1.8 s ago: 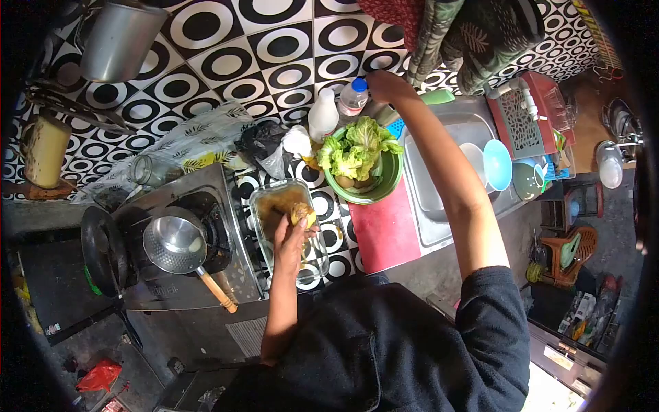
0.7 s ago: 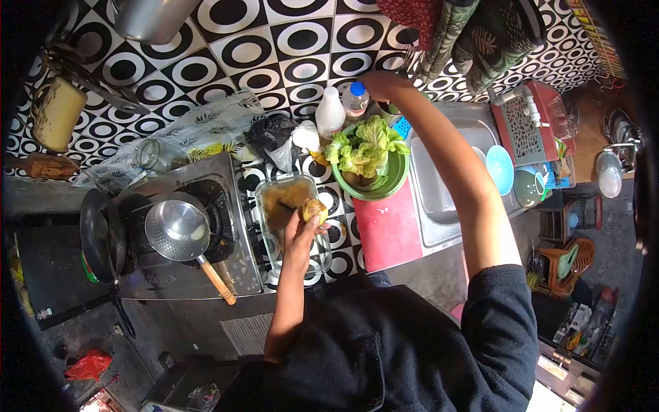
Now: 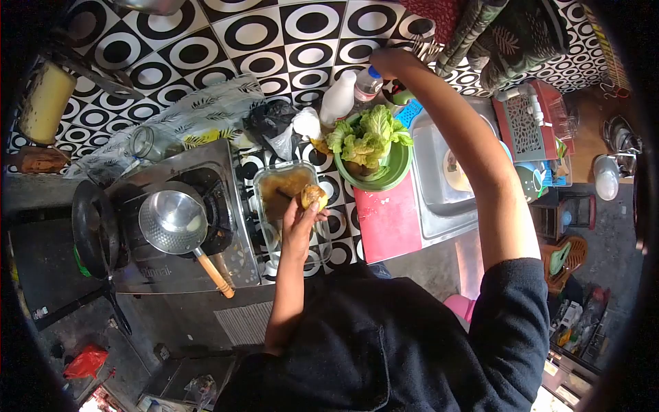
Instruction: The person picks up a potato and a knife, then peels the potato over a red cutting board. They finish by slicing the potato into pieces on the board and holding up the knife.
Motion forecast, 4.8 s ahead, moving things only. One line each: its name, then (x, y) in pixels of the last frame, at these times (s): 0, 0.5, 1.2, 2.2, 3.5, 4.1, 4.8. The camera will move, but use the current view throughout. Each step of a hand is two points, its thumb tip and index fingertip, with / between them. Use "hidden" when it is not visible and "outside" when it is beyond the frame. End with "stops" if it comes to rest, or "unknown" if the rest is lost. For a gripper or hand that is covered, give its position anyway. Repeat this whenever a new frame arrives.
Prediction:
peeled yellow potato: (313, 197) (317, 196) (319, 198) (304, 204) (375, 206) stops
left hand: (314, 202)/(316, 192) (318, 201)/(320, 190) (319, 203)/(320, 191) (312, 209)/(305, 198) (377, 218)/(370, 200) (421, 98)/(417, 79) (413, 102)/(406, 80)
right hand: (386, 71)/(381, 67) (388, 72)/(388, 71) (387, 66)/(385, 66) (372, 116)/(352, 93) (426, 118)/(421, 105) (414, 108)/(411, 99) (403, 90)/(406, 89)

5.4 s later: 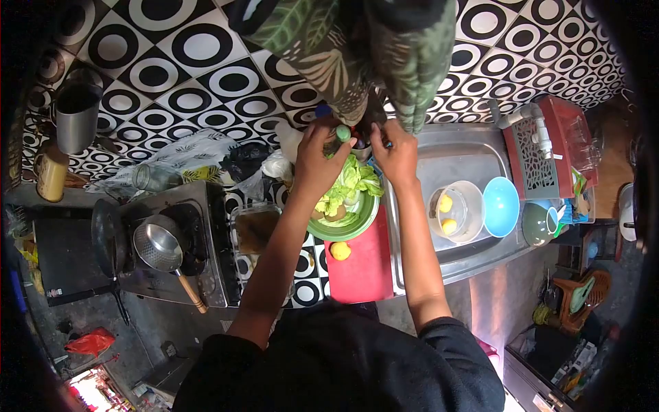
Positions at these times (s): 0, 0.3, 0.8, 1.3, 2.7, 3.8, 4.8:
peeled yellow potato: (341, 250) (341, 250) (341, 250) (341, 250) (341, 250) (338, 259) (330, 269)
cleaver with light blue handle: hidden hidden (375, 147) (382, 152) (382, 222) (369, 267) (349, 279)
left hand: (352, 142)/(340, 124) (354, 139)/(343, 119) (352, 140)/(339, 120) (353, 140)/(338, 131) (380, 280)/(381, 273) (340, 261)/(331, 254) (339, 274)/(328, 263)
right hand: (373, 130)/(379, 130) (387, 132)/(391, 134) (374, 149)/(380, 153) (389, 170)/(388, 159) (383, 258)/(377, 249) (391, 290)/(386, 276) (371, 299)/(365, 284)

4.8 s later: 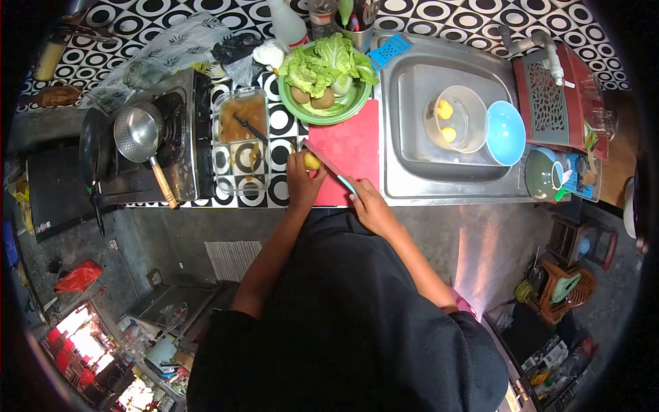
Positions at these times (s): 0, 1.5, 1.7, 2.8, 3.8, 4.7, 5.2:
peeled yellow potato: (311, 161) (263, 181) (217, 182) (222, 195) (282, 193) (300, 200) (297, 203)
cleaver with light blue handle: (329, 168) (299, 221) (290, 238) (370, 196) (327, 150) (351, 189) (409, 189)
red cutting board: (345, 152) (331, 187) (309, 195) (296, 174) (296, 174) (315, 188) (323, 187)
left hand: (321, 169)/(309, 153) (255, 182)/(258, 172) (210, 184)/(214, 173) (215, 199)/(218, 186) (282, 197)/(279, 183) (302, 205)/(299, 188) (297, 208)/(292, 190)
right hand: (352, 196)/(347, 177) (342, 251)/(329, 235) (327, 253)/(311, 238) (354, 220)/(358, 220) (359, 174)/(353, 156) (363, 217)/(359, 200) (397, 213)/(390, 208)

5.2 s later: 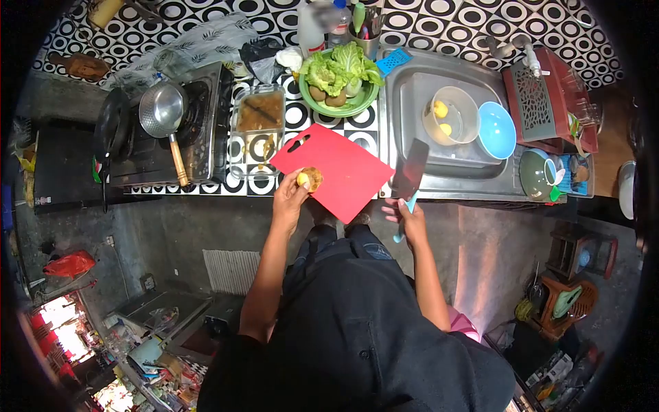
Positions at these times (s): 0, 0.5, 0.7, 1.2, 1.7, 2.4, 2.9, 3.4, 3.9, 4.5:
peeled yellow potato: (309, 179) (345, 194) (331, 188) (334, 158) (335, 159) (338, 159) (338, 161) (341, 158) (346, 159) (352, 159)
cleaver with light blue handle: (411, 177) (410, 142) (386, 141) (336, 164) (336, 162) (340, 162) (340, 160) (343, 160) (354, 167) (362, 159)
red cutting board: (333, 171) (352, 162) (334, 154) stops
left hand: (309, 182)/(305, 169) (347, 198)/(342, 183) (335, 193)/(325, 178) (337, 168)/(329, 151) (332, 168)/(330, 158) (335, 171)/(332, 159) (336, 171)/(333, 158) (340, 170)/(336, 154) (347, 167)/(346, 151) (353, 166)/(351, 151)
right hand: (400, 199)/(393, 196) (401, 170)/(400, 170) (392, 162)/(391, 148) (358, 195)/(355, 174) (352, 198)/(352, 179) (354, 199)/(354, 180) (354, 193)/(354, 173) (355, 195)/(357, 176) (360, 196)/(363, 181) (369, 190)/(371, 174)

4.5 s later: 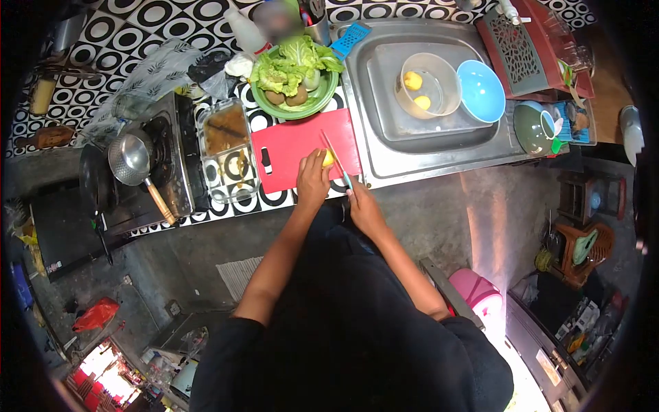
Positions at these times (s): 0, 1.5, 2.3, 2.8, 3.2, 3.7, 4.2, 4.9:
peeled yellow potato: (326, 158) (328, 158) (328, 157) (324, 161) (321, 159) (312, 160) (304, 149) (306, 151)
cleaver with light blue handle: (336, 158) (335, 159) (334, 152) (337, 149) (330, 162) (311, 158) (302, 155) (303, 148)
left hand: (329, 165)/(323, 150) (329, 164)/(323, 152) (329, 164)/(323, 151) (328, 166)/(321, 152) (324, 163)/(317, 152) (317, 168)/(307, 153) (303, 156)/(298, 142) (308, 160)/(300, 142)
right hand: (350, 189)/(349, 171) (350, 184)/(347, 171) (351, 178)/(345, 168) (353, 175)/(350, 164) (348, 189)/(346, 173) (336, 190)/(333, 170) (327, 186)/(324, 166) (322, 179)/(323, 164)

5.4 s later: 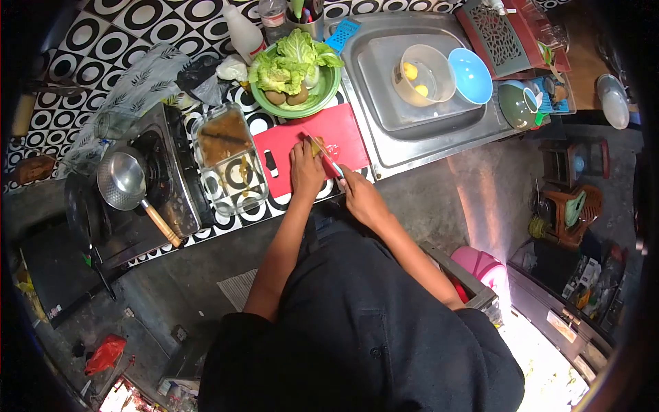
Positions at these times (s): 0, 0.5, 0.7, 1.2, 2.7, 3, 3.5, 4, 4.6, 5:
peeled yellow potato: (315, 146) (317, 145) (316, 146) (317, 146) (314, 147) (312, 149) (310, 155) (308, 157) (298, 155) (305, 158)
cleaver with light blue handle: (324, 153) (329, 148) (329, 148) (326, 148) (318, 144) (312, 138) (319, 143) (324, 150) (317, 151) (311, 157)
left hand: (319, 155)/(309, 137) (322, 152)/(310, 135) (322, 153)/(311, 136) (322, 154)/(312, 137) (319, 153)/(310, 137) (319, 155)/(309, 139) (312, 166)/(303, 148) (312, 169)/(298, 151) (309, 163)/(289, 154) (302, 165)/(293, 160)
right hand: (343, 181)/(342, 168) (353, 182)/(349, 160) (357, 186)/(350, 157) (353, 185)/(346, 158) (339, 182)/(337, 156) (329, 168)/(329, 148) (338, 173)/(337, 150) (345, 178)/(342, 158) (339, 178)/(335, 160) (333, 180)/(330, 162)

